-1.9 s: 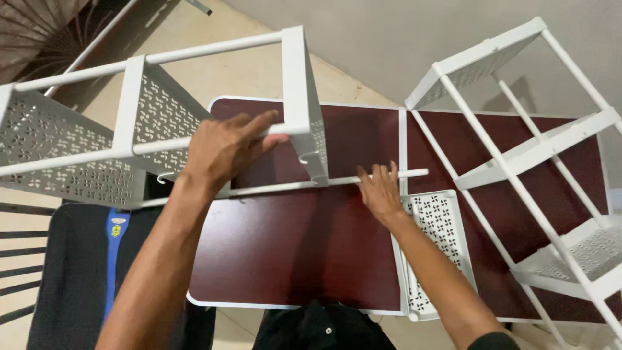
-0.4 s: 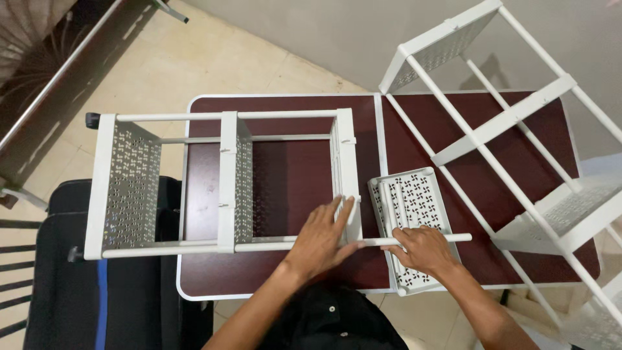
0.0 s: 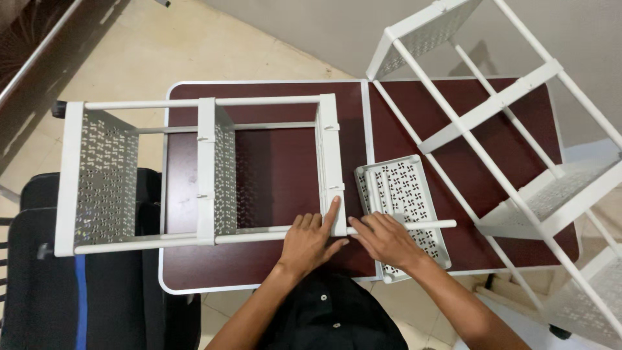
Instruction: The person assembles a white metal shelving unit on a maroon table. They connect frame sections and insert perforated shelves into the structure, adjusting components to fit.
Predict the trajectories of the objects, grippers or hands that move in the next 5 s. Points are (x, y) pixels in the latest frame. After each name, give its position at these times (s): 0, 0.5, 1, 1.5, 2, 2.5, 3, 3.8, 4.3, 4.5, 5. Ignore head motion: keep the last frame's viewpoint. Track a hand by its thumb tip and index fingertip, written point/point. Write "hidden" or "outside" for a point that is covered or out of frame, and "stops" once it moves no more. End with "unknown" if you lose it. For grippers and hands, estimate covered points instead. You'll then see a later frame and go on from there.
white wheeled shelving unit: (212, 173) (213, 168) (217, 171) stops
short white tube: (402, 227) (408, 227) (410, 227) (420, 227) (408, 209) (404, 209) (412, 209) stops
small white plastic hook: (336, 188) (336, 188) (336, 188) (336, 188) (336, 188) (336, 188) (338, 189) (350, 189) (381, 188) (407, 193) (416, 199)
left hand: (345, 244)/(334, 197) (344, 238)/(336, 198) (345, 239)/(339, 200) (346, 242)/(337, 199) (347, 238)/(336, 196) (347, 239)/(336, 197) (351, 243)/(321, 191) (351, 245)/(333, 189) stops
right hand: (357, 237)/(353, 220) (352, 239)/(349, 223) (351, 240)/(351, 235) (350, 241)/(358, 238) (393, 204)/(398, 179) (394, 197)/(405, 176) (343, 189)/(341, 184) (353, 188)/(346, 179) (383, 187)/(381, 181) (405, 193)/(404, 189) (413, 196)/(413, 194)

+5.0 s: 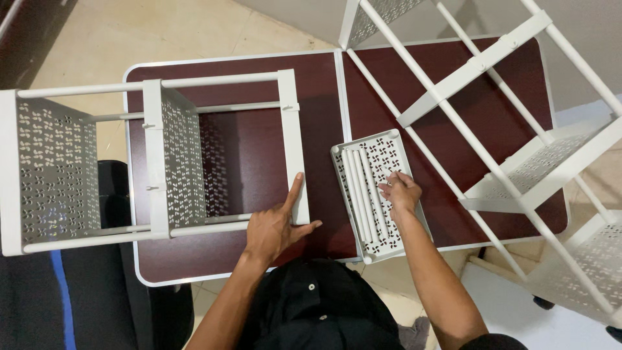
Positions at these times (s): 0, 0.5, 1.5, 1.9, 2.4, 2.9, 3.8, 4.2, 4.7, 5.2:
small white plastic hook: (394, 178) (375, 159) hidden hidden hidden hidden hidden hidden hidden hidden
small white plastic hook: (291, 107) (291, 107) (289, 101) (294, 102) (301, 103) (348, 132) (360, 164) hidden hidden hidden
left hand: (319, 228)/(297, 173) (321, 223)/(294, 174) (307, 143)/(278, 105) (307, 145)/(281, 106) (309, 146)/(291, 108) (309, 142)/(295, 106) (267, 217)/(252, 186) (285, 233)/(278, 209) (288, 227)/(285, 212) (297, 227)/(291, 207)
right hand: (391, 175)/(392, 172) (368, 155)/(369, 148) (301, 114)/(301, 102) (301, 114)/(302, 101) (309, 108)/(309, 102) (355, 132)/(353, 127) (361, 164)/(363, 152) (290, 238)/(272, 194) (290, 230)/(283, 188) (297, 231)/(285, 185)

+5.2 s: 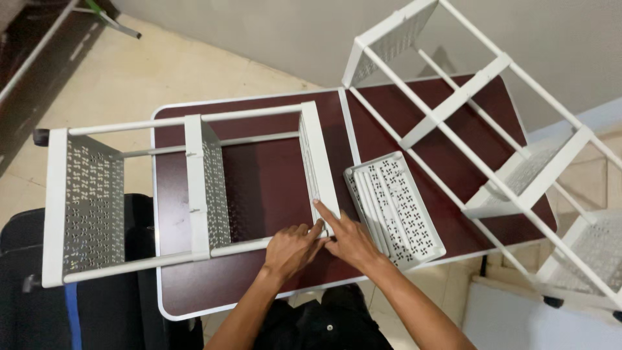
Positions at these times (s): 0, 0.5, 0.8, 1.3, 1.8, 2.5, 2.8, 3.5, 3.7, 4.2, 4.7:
white wheeled shelving unit: (202, 187) (198, 183) (208, 176) (207, 173) (206, 175) (206, 177) (197, 176) (207, 189) (205, 172) (193, 169) (211, 211)
white perforated shelf tray: (318, 167) (315, 174) (325, 178) (324, 177) (325, 175) (325, 179) (319, 178) (322, 180) (329, 163) (343, 158) (351, 197)
left hand: (325, 238)/(318, 219) (290, 175)/(274, 151) (299, 126)/(299, 103) (303, 119)/(305, 106) (302, 122)/(306, 105) (304, 124)/(298, 111) (308, 125)/(284, 124) (207, 154)/(194, 156) (201, 151)/(187, 143) (212, 211)/(182, 202) (231, 254)/(212, 236)
right hand: (324, 242)/(315, 198) (314, 167)/(332, 119) (307, 141)/(317, 95) (308, 136)/(314, 99) (307, 131)/(310, 99) (309, 134)/(308, 105) (309, 133)/(311, 104) (307, 140)/(327, 107) (319, 133)/(342, 94) (335, 196)/(371, 159) (340, 200)/(371, 154)

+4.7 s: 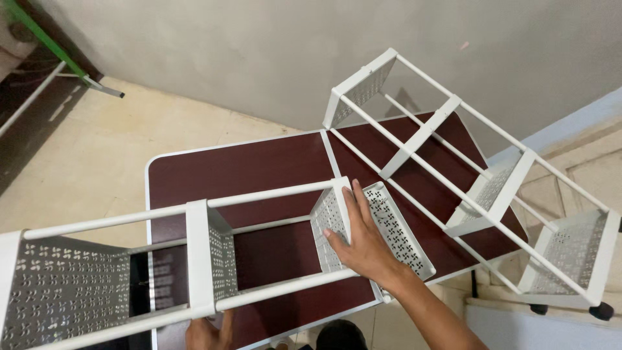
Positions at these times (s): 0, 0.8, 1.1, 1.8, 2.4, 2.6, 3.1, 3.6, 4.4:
white wheeled shelving unit: (209, 261) (209, 255) (206, 252) (195, 251) (205, 250) (206, 253) (209, 225) (208, 236) (210, 241)
white perforated shelf tray: (335, 228) (337, 220) (335, 221) (333, 220) (335, 221) (335, 225) (334, 195) (315, 204) (320, 216)
left hand: (230, 299)/(210, 285) (313, 190)/(317, 173) (317, 184)/(318, 171) (319, 185)/(310, 176) (213, 187)/(150, 180) (213, 219)/(154, 221) (209, 242)/(180, 233) (223, 292)/(207, 287) (307, 176)/(290, 155)
right hand: (327, 233)/(347, 188) (326, 215)/(333, 166) (327, 206)/(335, 165) (333, 205)/(343, 165) (332, 209)/(339, 170) (328, 213)/(336, 171) (336, 219)/(353, 194) (330, 271)/(340, 248) (328, 275)/(338, 245)

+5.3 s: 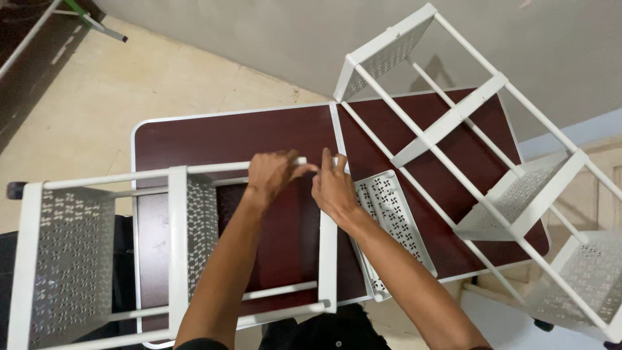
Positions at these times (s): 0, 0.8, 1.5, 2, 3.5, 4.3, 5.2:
white wheeled shelving unit: (187, 243) (171, 243) (187, 243) (174, 243) (170, 241) stops
white perforated shelf tray: (329, 233) (395, 244) (406, 223) (396, 226) (373, 201) (360, 196) (362, 198)
white perforated tray holding tubes: (391, 229) (391, 229) (391, 229) (391, 229) (334, 217) (327, 208) (327, 210)
left hand: (310, 170)/(299, 158) (210, 208)/(149, 201) (203, 259)/(166, 240) (186, 264)/(158, 239) (186, 266)/(158, 240) (186, 264)/(153, 240) (184, 272)/(154, 238)
right hand: (317, 176)/(324, 150) (370, 179)/(375, 143) (363, 195)/(352, 166) (356, 261)/(369, 240) (349, 247)/(350, 230) (345, 259)/(349, 247) (344, 271)/(348, 242)

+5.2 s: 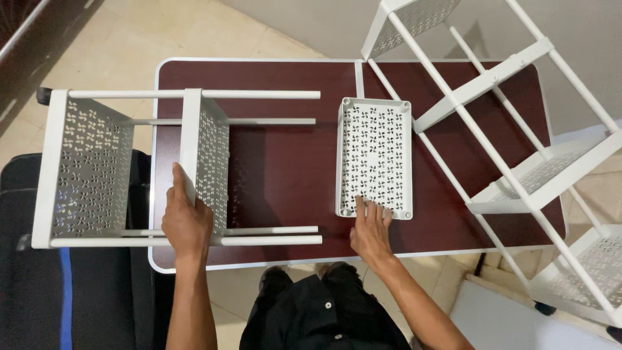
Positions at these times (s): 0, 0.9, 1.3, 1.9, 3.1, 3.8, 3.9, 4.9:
white wheeled shelving unit: (187, 167) (202, 160) (207, 154) (208, 151) stops
white perforated shelf tray: (376, 158) (362, 174) stops
left hand: (197, 203)/(173, 164) (236, 236)/(212, 200) (240, 219)/(223, 184) (240, 220)/(225, 190) (242, 220)/(226, 184) (241, 220)/(225, 183) (240, 220)/(222, 184) (235, 216)/(218, 185)
right hand: (351, 231)/(358, 202) (275, 242)/(274, 217) (271, 221)/(270, 204) (270, 223)/(271, 205) (282, 221)/(276, 202) (296, 218)/(299, 205) (297, 219)/(301, 204) (307, 215)/(308, 204)

